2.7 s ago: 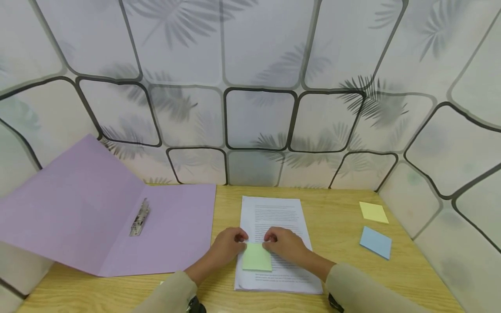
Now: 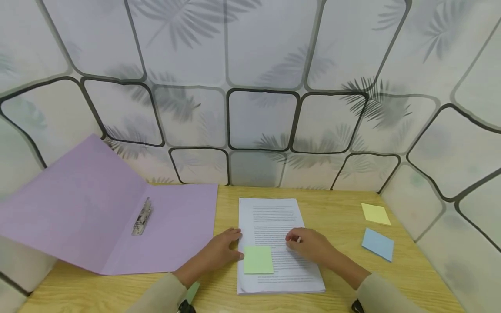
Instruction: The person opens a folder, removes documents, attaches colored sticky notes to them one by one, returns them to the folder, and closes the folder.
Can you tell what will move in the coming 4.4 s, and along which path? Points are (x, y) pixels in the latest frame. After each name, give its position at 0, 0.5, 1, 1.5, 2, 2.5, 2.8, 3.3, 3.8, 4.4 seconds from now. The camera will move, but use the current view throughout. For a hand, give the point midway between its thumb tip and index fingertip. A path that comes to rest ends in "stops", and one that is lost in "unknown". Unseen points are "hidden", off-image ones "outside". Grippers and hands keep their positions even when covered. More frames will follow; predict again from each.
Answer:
blue sticky note pad: (378, 244) (377, 244) (375, 244) (376, 247) (370, 249) (325, 242) (288, 245) (277, 263) (287, 268) (269, 247)
right hand: (287, 242) (345, 227) (373, 237) (374, 236) (367, 233) (329, 228) (297, 234) (281, 241) (271, 233) (269, 246)

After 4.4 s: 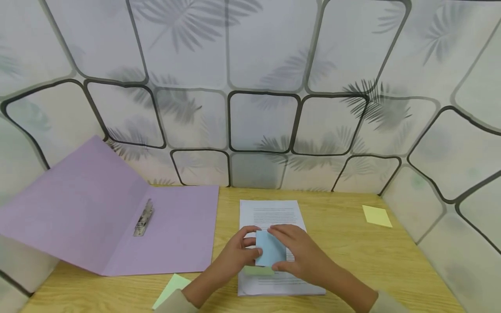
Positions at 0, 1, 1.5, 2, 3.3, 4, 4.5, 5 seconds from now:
blue sticky note pad: (270, 249) (269, 253) (267, 258) (267, 258) (255, 247) (195, 260) (137, 285) (136, 297)
single blue sticky note: hidden hidden hidden hidden (277, 239) (288, 236) stops
left hand: (264, 239) (260, 238) (263, 239) (261, 239) (244, 233) (186, 243) (131, 267) (130, 278)
right hand: (270, 248) (273, 251) (266, 244) (268, 246) (286, 240) (297, 238) stops

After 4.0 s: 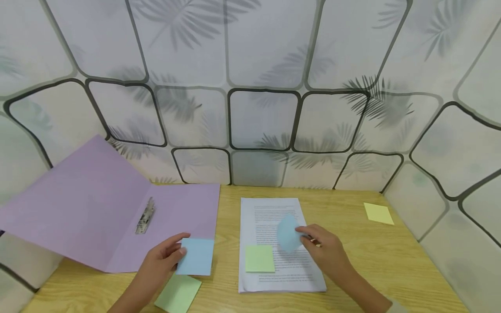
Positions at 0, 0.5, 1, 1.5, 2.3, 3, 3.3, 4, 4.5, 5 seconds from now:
blue sticky note pad: (196, 256) (139, 281) (138, 293) (138, 297) (128, 297) (130, 293) stops
left hand: (188, 240) (133, 264) (132, 275) (132, 280) (121, 280) (254, 238) (275, 229) (275, 229) (273, 229) (269, 227)
right hand: (297, 236) (298, 237) (298, 238) (298, 238) (301, 237) (296, 238) (294, 237) (281, 249) (279, 252) (293, 232)

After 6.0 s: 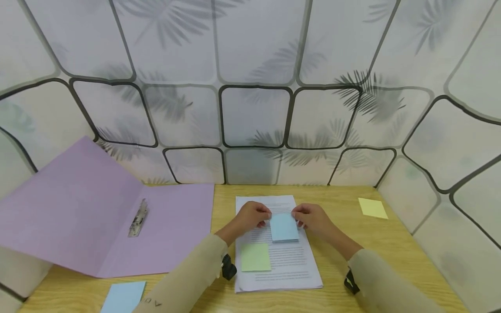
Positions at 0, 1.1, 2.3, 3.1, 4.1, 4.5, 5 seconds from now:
top printed page: (278, 248) (278, 248) (278, 248) (278, 248) (279, 241) (271, 234) (252, 222)
left hand: (271, 216) (270, 221) (278, 232) (287, 283) (280, 252) (258, 230) (234, 216)
right hand: (292, 214) (291, 219) (297, 216) (297, 220) (299, 217) (301, 215) (297, 225)

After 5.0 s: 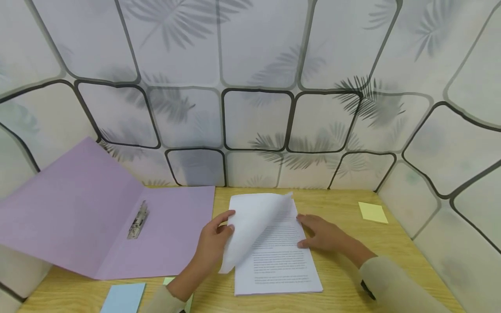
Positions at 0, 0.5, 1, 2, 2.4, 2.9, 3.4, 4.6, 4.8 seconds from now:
top printed page: (252, 224) (224, 212) (196, 207) (190, 211) stops
left hand: (234, 218) (194, 212) (156, 214) (170, 213) (233, 230) (242, 240) stops

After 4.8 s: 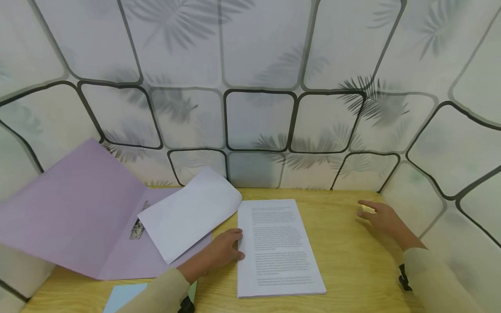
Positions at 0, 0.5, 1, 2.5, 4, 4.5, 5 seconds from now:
yellow sticky note pad: (369, 210) (369, 210) (371, 215) (309, 235) (270, 252) (271, 254) (274, 255)
right hand: (355, 206) (367, 210) (370, 212) (313, 219) (284, 241) stops

